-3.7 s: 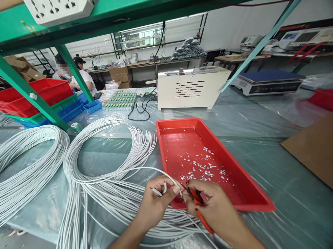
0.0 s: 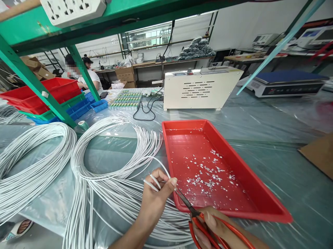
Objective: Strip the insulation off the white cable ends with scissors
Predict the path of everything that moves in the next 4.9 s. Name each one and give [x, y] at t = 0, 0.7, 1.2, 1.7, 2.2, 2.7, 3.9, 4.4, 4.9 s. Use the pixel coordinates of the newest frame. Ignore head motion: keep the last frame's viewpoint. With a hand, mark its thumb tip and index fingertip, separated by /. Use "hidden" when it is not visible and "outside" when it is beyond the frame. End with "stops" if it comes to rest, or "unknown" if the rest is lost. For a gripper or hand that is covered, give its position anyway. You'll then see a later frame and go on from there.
orange-handled scissors: [196, 214] [193, 215] [202, 206] [202, 207] [200, 205] [207, 199] [198, 206] [201, 203] [214, 205]
small bunch of white cables: [161, 176] [159, 174] [168, 182] [169, 184] [171, 184] [170, 183] [170, 185] [172, 185] [171, 179]
left hand: [177, 178]/[169, 186] [173, 173]/[166, 182] [180, 181]/[175, 192] [184, 185]/[180, 194] [190, 188]/[184, 195] [185, 184]/[179, 193] [189, 188]/[184, 197] [188, 187]/[189, 198] [185, 182]/[183, 192]
right hand: [202, 208]/[204, 246] [176, 228]/[198, 227] [185, 199]/[188, 202] [188, 196]/[189, 204] [197, 204]/[204, 213] [198, 194]/[196, 193] [201, 208]/[207, 213] [202, 203]/[211, 208] [198, 194]/[195, 191]

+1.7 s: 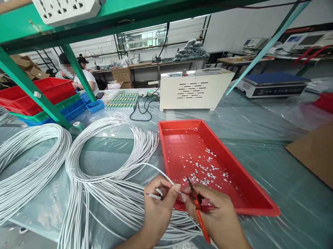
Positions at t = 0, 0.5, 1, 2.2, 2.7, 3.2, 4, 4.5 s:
orange-handled scissors: [197, 205] [195, 203] [202, 197] [193, 205] [196, 201] [208, 203] [219, 201] [213, 202]
small bunch of white cables: [165, 183] [167, 184] [167, 182] [167, 185] [168, 184] [168, 179] [176, 196] [174, 192]
left hand: [180, 184]/[176, 193] [185, 187]/[180, 194] [180, 183]/[175, 192] [184, 187]/[180, 196] [184, 186]/[185, 197] [180, 181]/[179, 191] [190, 194]/[197, 195] [187, 189]/[189, 191]
right hand: [183, 195]/[185, 202] [193, 202]/[199, 211] [194, 193]/[191, 192] [196, 207]/[202, 210] [197, 201]/[206, 206] [194, 192]/[190, 189] [195, 190]/[197, 200] [192, 193]/[188, 187]

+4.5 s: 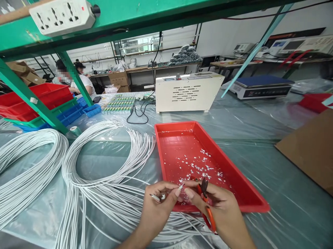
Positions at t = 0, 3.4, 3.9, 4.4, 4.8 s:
orange-handled scissors: [205, 201] [186, 213] [188, 214] [190, 215] [192, 215]
small bunch of white cables: [169, 193] [152, 178] [152, 178] [152, 178] [156, 182]
left hand: [181, 190]/[184, 191] [160, 174]/[169, 179] [160, 176]/[168, 181] [158, 174]/[165, 183] [166, 179]/[169, 191]
right hand: [185, 193]/[182, 187] [181, 223]/[187, 234] unknown

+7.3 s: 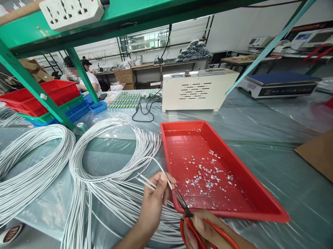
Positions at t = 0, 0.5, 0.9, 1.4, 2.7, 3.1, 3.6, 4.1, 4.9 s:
orange-handled scissors: hidden hidden hidden [187, 216] [200, 207] [200, 202] [205, 208] [210, 204] [228, 195]
small bunch of white cables: [159, 174] [159, 174] [160, 175] [159, 173] [169, 185] [170, 189] [169, 184] [172, 183] [181, 189]
left hand: [165, 171]/[175, 183] [165, 170]/[178, 182] [167, 171]/[178, 183] [165, 171]/[175, 184] [179, 186]/[190, 189] [184, 191]/[192, 190] [183, 187]/[188, 185] [182, 186]/[187, 193] [196, 188]/[195, 187]

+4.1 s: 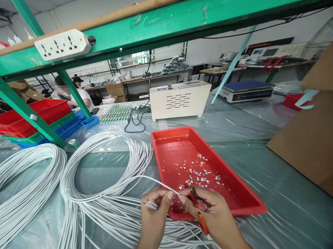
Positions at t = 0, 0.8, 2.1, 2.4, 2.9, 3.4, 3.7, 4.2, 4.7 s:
orange-handled scissors: [197, 206] [211, 196] [194, 204] [194, 204] [195, 204] [197, 205] [196, 205] [195, 205] [206, 207]
small bunch of white cables: [163, 191] [172, 195] [165, 199] [165, 199] [165, 200] [165, 203] [166, 203] [167, 203] [172, 203]
left hand: [172, 192]/[177, 199] [184, 193]/[184, 192] [179, 194]/[179, 196] [179, 195]/[180, 197] [178, 196]/[179, 196] [176, 202]/[174, 198] [179, 201]/[179, 200] [179, 202]/[179, 199] [182, 201]/[186, 198]
right hand: [181, 197]/[179, 200] [192, 187]/[188, 188] [183, 203]/[197, 206] [183, 204]/[199, 208] [184, 203]/[200, 207] [185, 203]/[198, 206] [185, 200]/[197, 205] [188, 201]/[197, 206] [189, 198]/[194, 207]

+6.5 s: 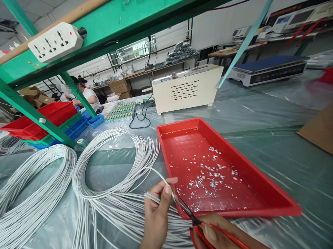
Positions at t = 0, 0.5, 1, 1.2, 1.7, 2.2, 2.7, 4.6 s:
orange-handled scissors: hidden hidden hidden [209, 215] [210, 217] [203, 210] [208, 212] hidden
small bunch of white cables: [161, 184] [161, 184] [163, 186] [167, 191] [170, 196] [171, 202] [171, 195] [162, 188]
left hand: [170, 184]/[174, 180] [169, 183]/[176, 181] [171, 186]/[179, 185] [178, 191]/[182, 190] [182, 196]/[187, 192] [185, 201]/[191, 198] [182, 194]/[188, 197] [172, 186]/[178, 191]

